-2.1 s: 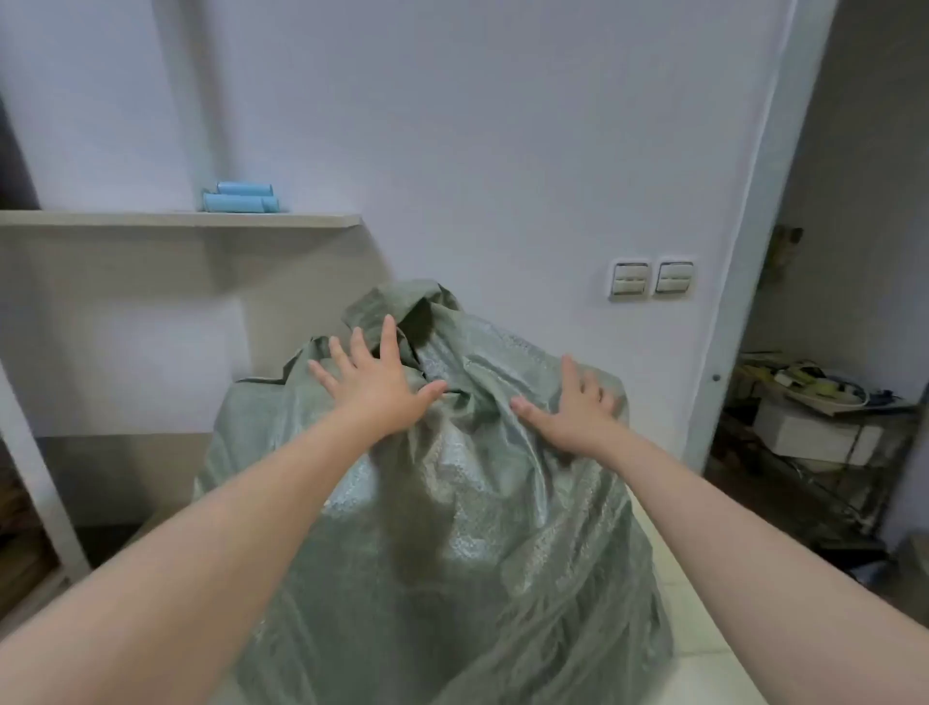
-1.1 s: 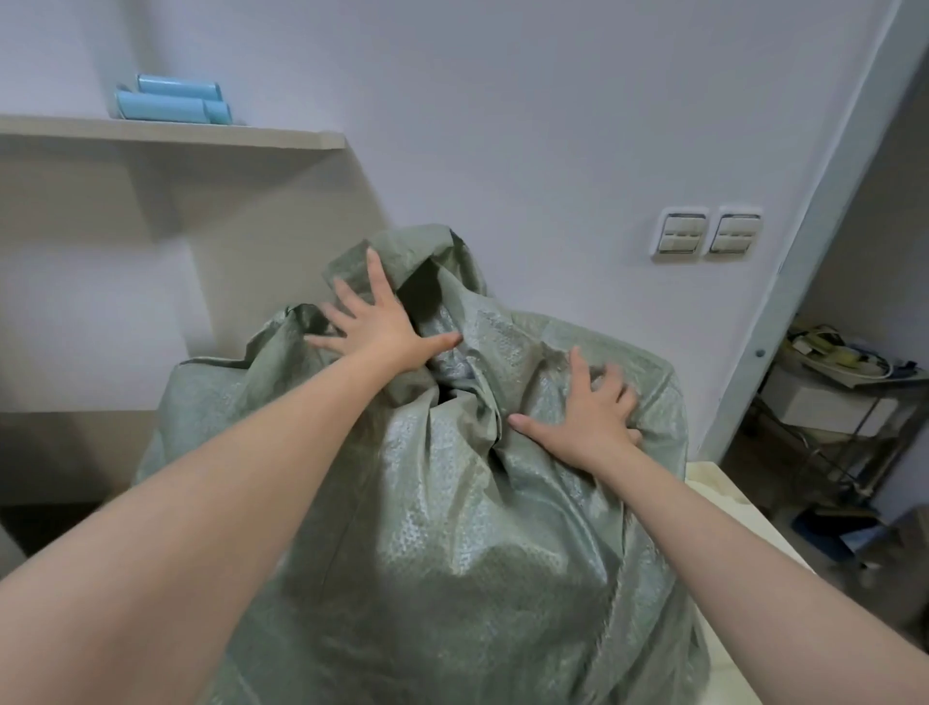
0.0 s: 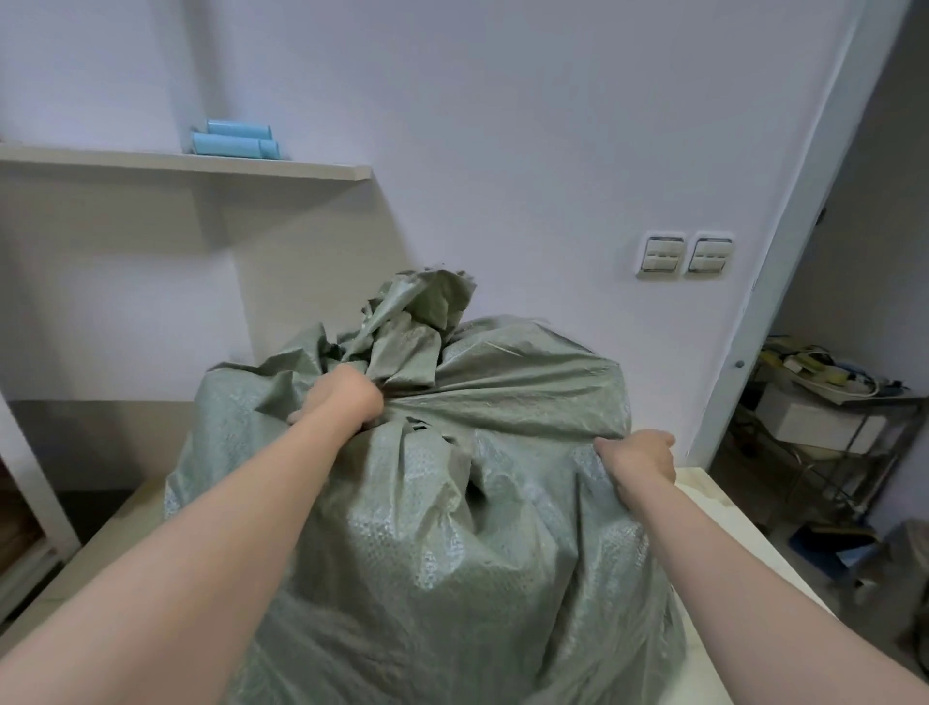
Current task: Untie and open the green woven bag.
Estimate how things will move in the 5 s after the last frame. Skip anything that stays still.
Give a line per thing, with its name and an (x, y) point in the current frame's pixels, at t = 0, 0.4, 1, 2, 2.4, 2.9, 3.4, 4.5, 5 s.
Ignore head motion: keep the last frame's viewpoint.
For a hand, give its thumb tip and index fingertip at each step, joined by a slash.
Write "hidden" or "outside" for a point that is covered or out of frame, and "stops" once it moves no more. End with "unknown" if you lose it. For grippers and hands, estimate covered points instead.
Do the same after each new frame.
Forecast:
green woven bag: (436, 501) (424, 526) (459, 492) (517, 431) (464, 440) (415, 456) (420, 460) (427, 455) (509, 442)
left hand: (370, 398)/(350, 399) (340, 424)/(301, 428) (371, 335)/(364, 337) (351, 405)/(337, 414) (345, 358)/(264, 337) (340, 375)/(307, 389) (335, 390)/(301, 397) (316, 389)/(280, 396) (407, 430)/(404, 455)
right hand: (602, 443)/(650, 448) (619, 436)/(608, 455) (652, 332)/(636, 331) (525, 232)/(503, 244) (429, 250)/(413, 267) (328, 285)/(339, 317) (320, 302)/(325, 315) (515, 239)/(504, 259) (474, 232)/(470, 247)

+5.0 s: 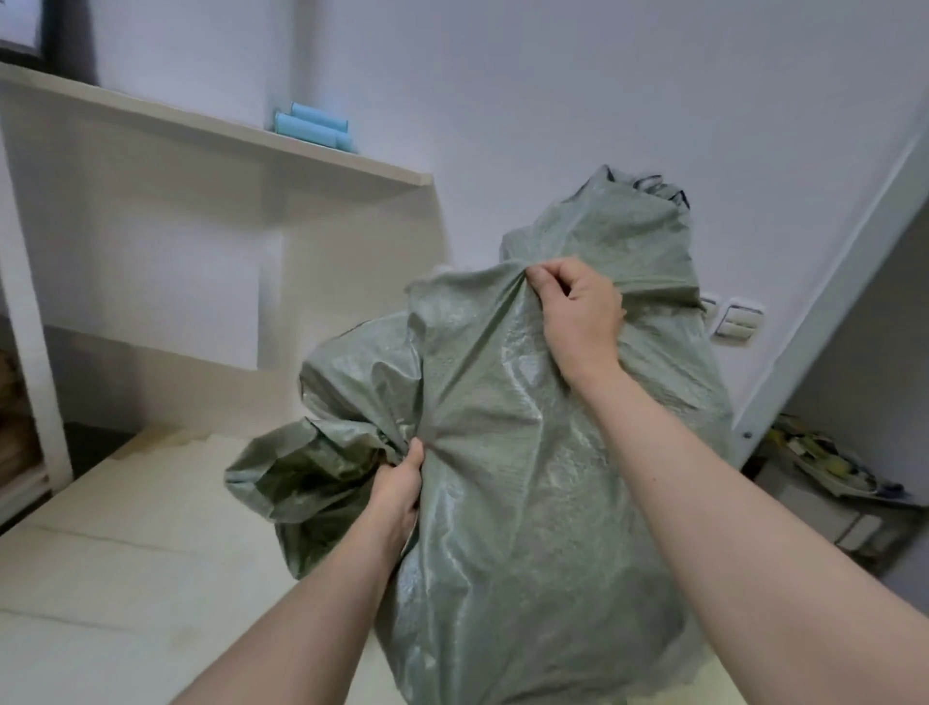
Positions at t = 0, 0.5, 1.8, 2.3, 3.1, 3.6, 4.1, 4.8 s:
green woven bag: (523, 465) (465, 466) (349, 514) (352, 531) (294, 488) (287, 492) (302, 507) (349, 528)
left hand: (424, 433)/(413, 456) (347, 468)/(355, 488) (259, 400)/(211, 381) (247, 446)/(176, 440) (80, 542)/(68, 581) (133, 532)/(179, 559) (167, 551)/(223, 586) (219, 526)/(171, 557)
right hand: (534, 260)/(526, 274) (406, 316)/(402, 329) (200, 489)/(237, 425) (373, 422)/(439, 350) (128, 447)/(161, 376) (151, 442)/(172, 378) (220, 464)/(231, 406) (515, 454)/(571, 485)

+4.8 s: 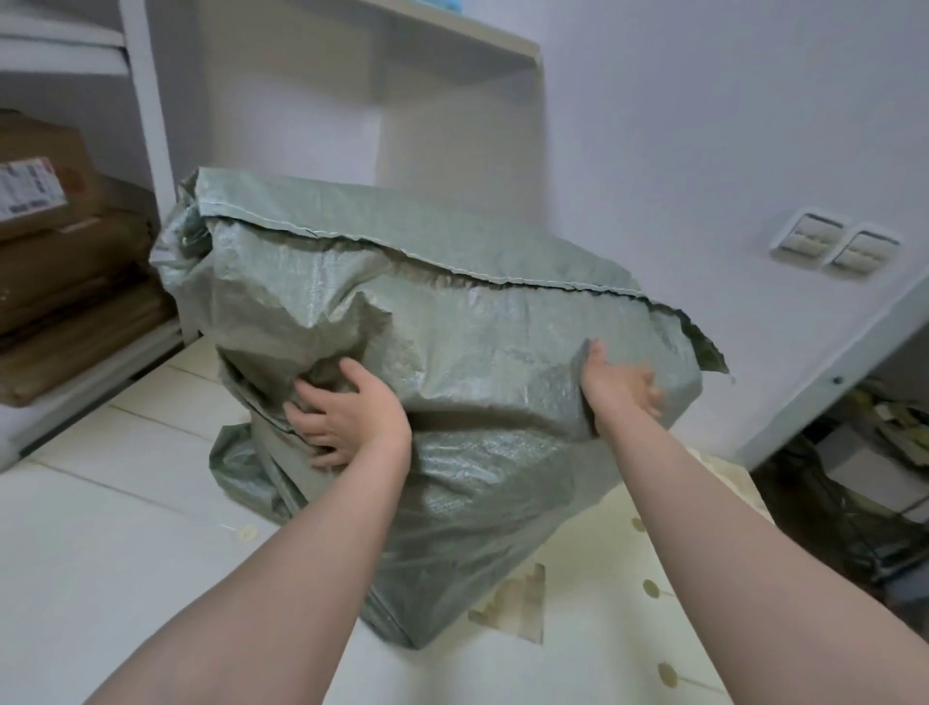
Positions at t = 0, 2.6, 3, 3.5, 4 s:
green woven bag: (443, 385) (593, 453) (562, 438) (502, 425) (527, 398)
left hand: (339, 362)/(299, 384) (510, 399)/(448, 416) (394, 311)/(385, 322) (372, 305)/(305, 274) (475, 297)/(423, 257)
right hand: (600, 344)/(649, 383) (888, 500)/(853, 519) (788, 386)/(798, 435) (628, 339)/(686, 329) (569, 316)/(640, 287)

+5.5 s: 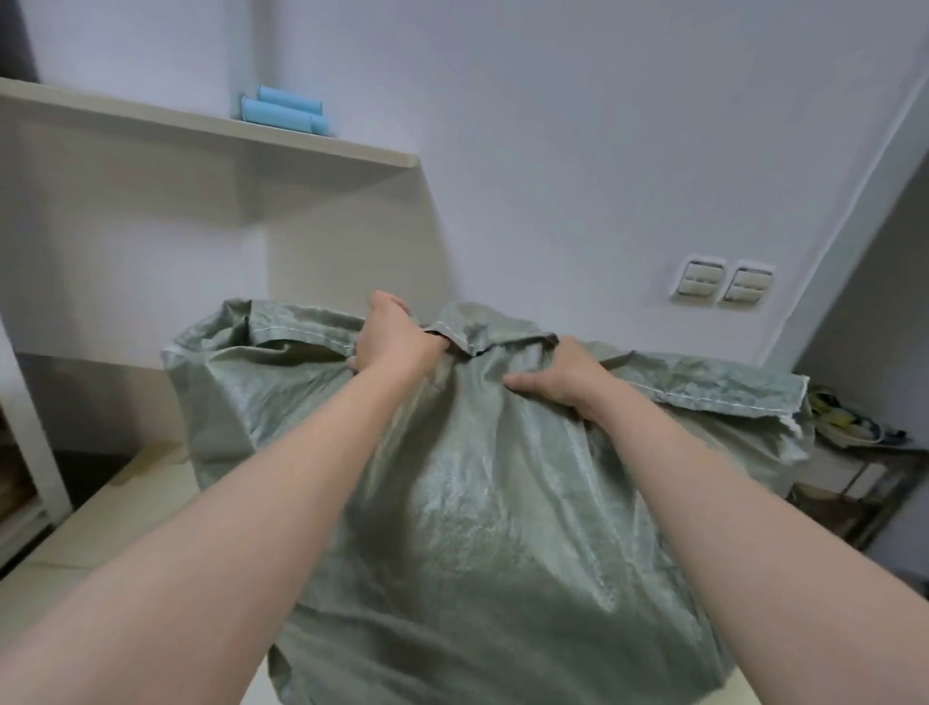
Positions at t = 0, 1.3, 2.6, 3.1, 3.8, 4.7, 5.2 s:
green woven bag: (486, 501) (471, 473) (451, 514) (459, 447) (478, 498) (507, 515) (499, 519)
left hand: (442, 332)/(401, 311) (409, 232)/(436, 239) (298, 349)/(246, 348) (347, 179)/(343, 183) (449, 302)/(430, 294) (614, 417)/(546, 308) (507, 384)/(485, 388)
right hand: (493, 377)/(537, 367) (586, 232)/(580, 225) (487, 351)/(479, 344) (536, 229)/(533, 199) (518, 307)/(514, 311) (659, 438)/(734, 378) (663, 409)/(662, 419)

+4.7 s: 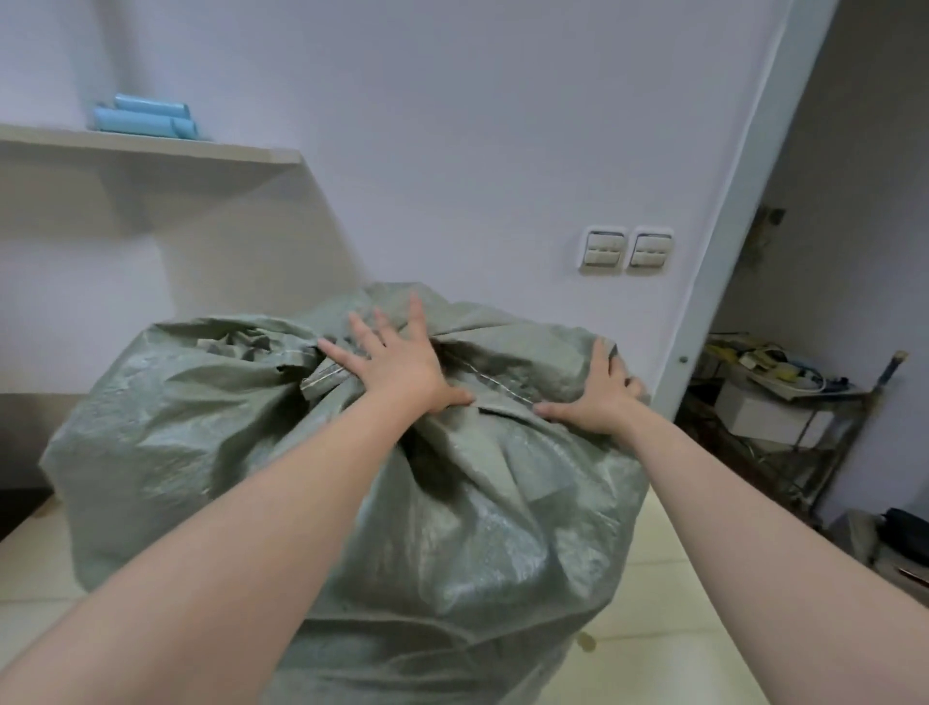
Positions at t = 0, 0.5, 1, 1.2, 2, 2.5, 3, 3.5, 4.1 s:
green woven bag: (385, 494) (380, 500) (378, 444) (340, 467) (290, 510) (322, 498) (384, 486) (381, 500) (381, 512)
left hand: (480, 387)/(405, 288) (383, 367)/(366, 374) (362, 179)/(373, 171) (331, 209)/(342, 211) (298, 404)/(216, 292) (253, 309)/(271, 313) (362, 293)/(370, 284) (409, 326)/(400, 322) (245, 353)/(250, 362)
right hand: (533, 403)/(606, 338) (536, 375)/(545, 385) (518, 199)/(511, 188) (471, 245)/(469, 249) (443, 337)/(451, 343) (472, 306)/(476, 305) (475, 309)/(486, 305) (402, 355)/(441, 345) (399, 324)/(425, 342)

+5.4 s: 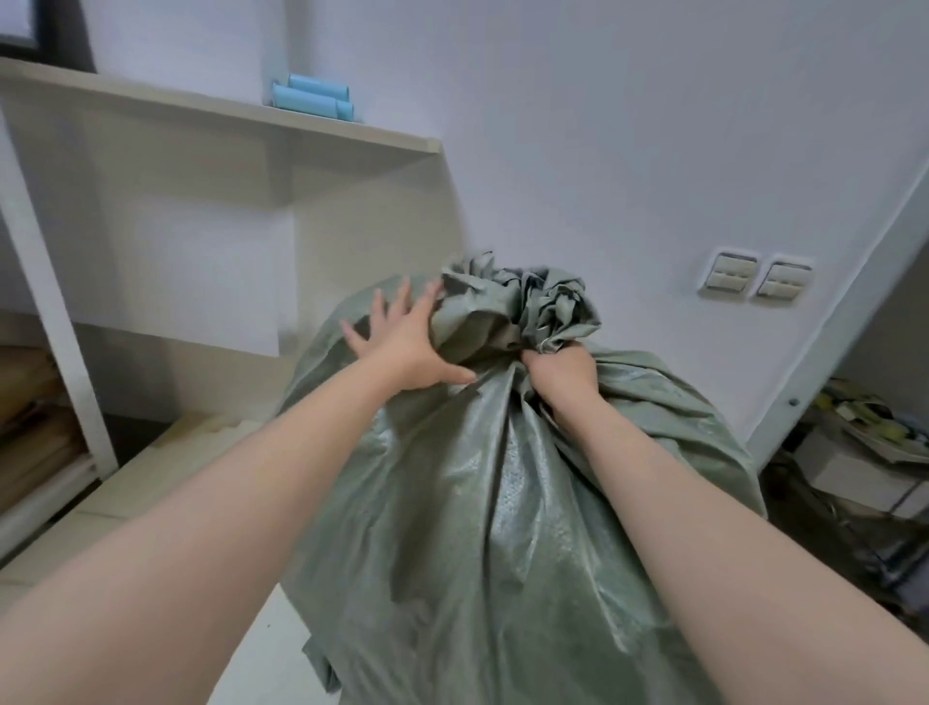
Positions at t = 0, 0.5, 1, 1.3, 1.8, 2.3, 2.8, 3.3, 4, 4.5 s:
green woven bag: (501, 501) (504, 481) (510, 459) (504, 466) (510, 495) (503, 510) (542, 437) (488, 456) (488, 483) (486, 492)
left hand: (472, 375)/(439, 283) (427, 291)/(436, 288) (446, 262)/(463, 243) (449, 254)/(466, 250) (584, 409)/(485, 308) (549, 396)/(485, 363) (481, 222)/(481, 215) (461, 283)/(453, 282) (525, 314)/(484, 308) (443, 382)/(376, 288)
right hand: (520, 349)/(538, 350) (590, 272)/(594, 261) (576, 249)/(575, 247) (549, 292)/(553, 294) (563, 339)/(566, 362) (662, 405)/(671, 428) (735, 251)/(697, 281) (591, 305)/(592, 330) (545, 345)/(552, 345) (534, 387)/(564, 368)

